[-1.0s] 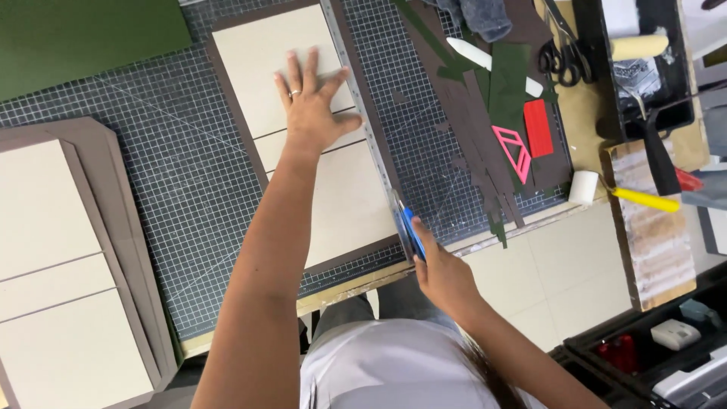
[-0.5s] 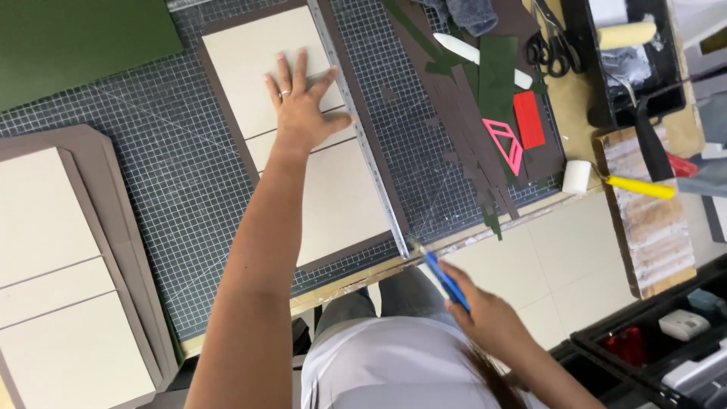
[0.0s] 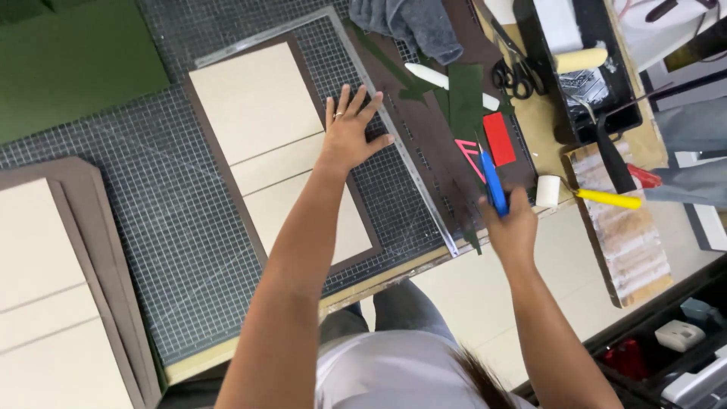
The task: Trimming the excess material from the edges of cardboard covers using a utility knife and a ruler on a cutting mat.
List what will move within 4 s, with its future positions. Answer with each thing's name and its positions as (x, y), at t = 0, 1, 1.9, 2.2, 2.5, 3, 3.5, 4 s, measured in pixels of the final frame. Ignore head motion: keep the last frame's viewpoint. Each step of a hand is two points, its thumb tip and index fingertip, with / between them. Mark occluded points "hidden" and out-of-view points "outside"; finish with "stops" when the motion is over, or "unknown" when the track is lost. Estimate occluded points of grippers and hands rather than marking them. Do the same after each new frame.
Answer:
cream and brown cardboard cover: (282, 159) (249, 251) (248, 245) (248, 245) (248, 245) (248, 245) (263, 247) (262, 250)
blue utility knife: (492, 182) (403, 137) (364, 156) (360, 180) (354, 177) (376, 188) (349, 153) (312, 129)
pink corner cutting template: (471, 158) (380, 171) (322, 160) (323, 161) (324, 161) (325, 163) (325, 165) (313, 163)
left hand: (396, 137)/(381, 94) (328, 262)/(328, 246) (335, 175)/(326, 148) (334, 176)/(326, 148) (335, 175)/(326, 148) (336, 174)/(326, 147) (192, 311)/(161, 307) (201, 382)/(190, 385)
right hand: (481, 202)/(498, 193) (384, 168)/(406, 151) (359, 177)/(371, 155) (364, 203)/(358, 167) (367, 201)/(354, 168) (388, 214)/(376, 178) (348, 171)/(359, 159) (325, 151)/(328, 138)

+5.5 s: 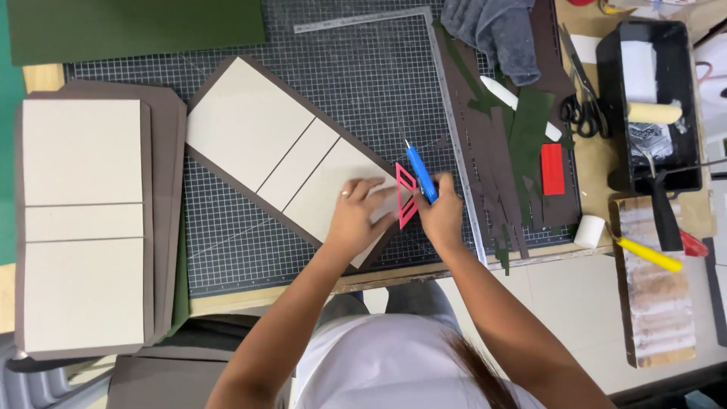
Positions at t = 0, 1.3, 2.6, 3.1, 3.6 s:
blue utility knife: (421, 173) (431, 227) (532, 223) (381, 219) (426, 236)
pink corner cutting template: (406, 194) (403, 196) (476, 205) (484, 215) (484, 215)
left hand: (396, 214)/(397, 189) (408, 202)/(405, 185) (473, 213)/(480, 182) (324, 300)/(299, 300) (274, 292)/(254, 282)
right hand: (416, 193)/(429, 184) (427, 248)/(433, 212) (514, 243)/(538, 226) (393, 229)/(394, 212) (422, 265)/(423, 246)

